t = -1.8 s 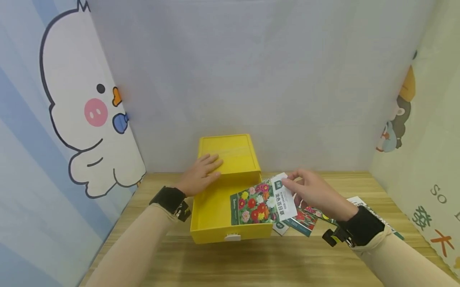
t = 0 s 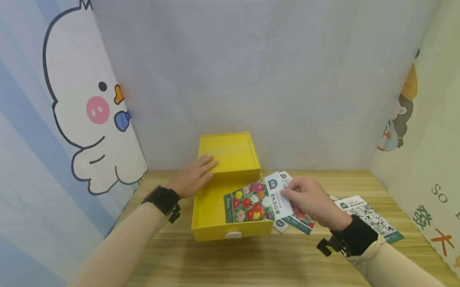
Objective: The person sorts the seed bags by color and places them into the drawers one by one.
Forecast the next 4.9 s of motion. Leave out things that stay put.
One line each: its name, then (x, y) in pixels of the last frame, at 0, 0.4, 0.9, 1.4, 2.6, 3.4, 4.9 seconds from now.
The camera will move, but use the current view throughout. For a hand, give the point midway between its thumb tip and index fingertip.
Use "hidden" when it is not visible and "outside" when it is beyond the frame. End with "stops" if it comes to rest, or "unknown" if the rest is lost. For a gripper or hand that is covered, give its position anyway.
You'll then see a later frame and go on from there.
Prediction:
multicolored flower seed packet: (257, 201) (251, 202) (246, 203) (241, 205) (231, 210) stops
right hand: (278, 193) (272, 196) (267, 197) (264, 200) (261, 201) (261, 201) (308, 194)

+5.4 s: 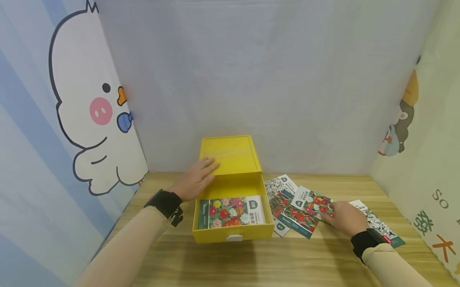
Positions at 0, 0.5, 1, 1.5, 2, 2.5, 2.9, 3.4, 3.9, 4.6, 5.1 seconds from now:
multicolored flower seed packet: (315, 205) (316, 205) (315, 204) (315, 204) (315, 203) (315, 202) (313, 201) (306, 200) (298, 206) (297, 211) (297, 213)
right hand: (317, 209) (319, 220) (315, 217) (316, 216) (316, 214) (316, 212) (311, 211) (308, 209) (305, 212) (299, 220) (299, 224)

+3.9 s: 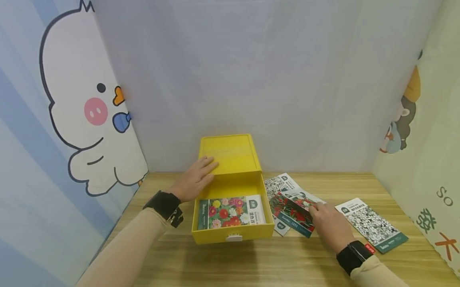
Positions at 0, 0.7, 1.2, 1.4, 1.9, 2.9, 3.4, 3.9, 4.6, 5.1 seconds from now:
multicolored flower seed packet: (299, 205) (298, 211) (298, 212) (297, 214) (298, 219) (299, 225) stops
right hand: (306, 211) (300, 219) (300, 223) (299, 225) (296, 233) (303, 216) (310, 216) (309, 219) (309, 222) (309, 223)

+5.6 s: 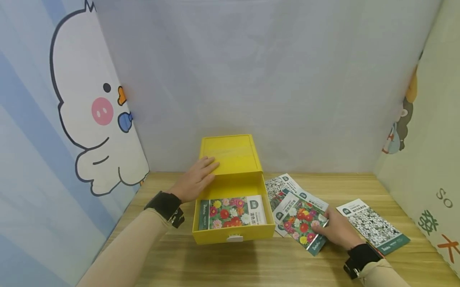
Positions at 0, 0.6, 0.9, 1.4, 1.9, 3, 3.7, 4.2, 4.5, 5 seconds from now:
multicolored flower seed packet: (302, 222) (303, 221) (304, 220) (305, 214) (308, 205) (313, 192) (306, 196) (295, 197) (287, 197) (276, 199)
right hand: (311, 219) (311, 213) (313, 209) (316, 202) (322, 196) (334, 182) (323, 175) (305, 170) (293, 169) (282, 172)

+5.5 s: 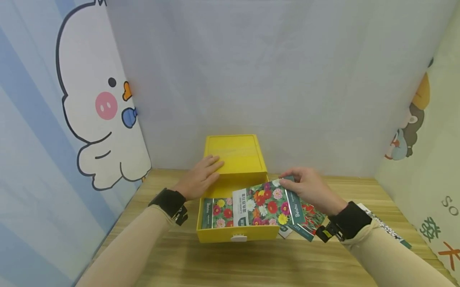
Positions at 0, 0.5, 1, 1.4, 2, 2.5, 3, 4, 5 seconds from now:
multicolored flower seed packet: (267, 203) (263, 206) (257, 205) (258, 204) (253, 206) (247, 207) (245, 208) (238, 207) (238, 207)
right hand: (274, 179) (268, 181) (273, 180) (280, 193) (273, 197) (268, 198) (267, 199) (269, 200) (249, 242)

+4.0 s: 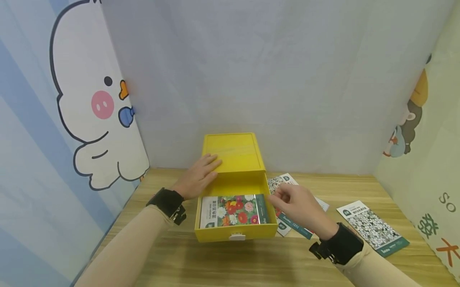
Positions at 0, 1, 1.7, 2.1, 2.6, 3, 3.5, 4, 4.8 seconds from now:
yellow plastic drawer: (236, 212) (236, 212) (236, 211) (237, 210) (236, 206) (235, 201) (233, 197) (235, 194) (234, 190)
right hand: (267, 198) (247, 241) (234, 231) (234, 230) (233, 223) (231, 218) (230, 210) (231, 205) (248, 183)

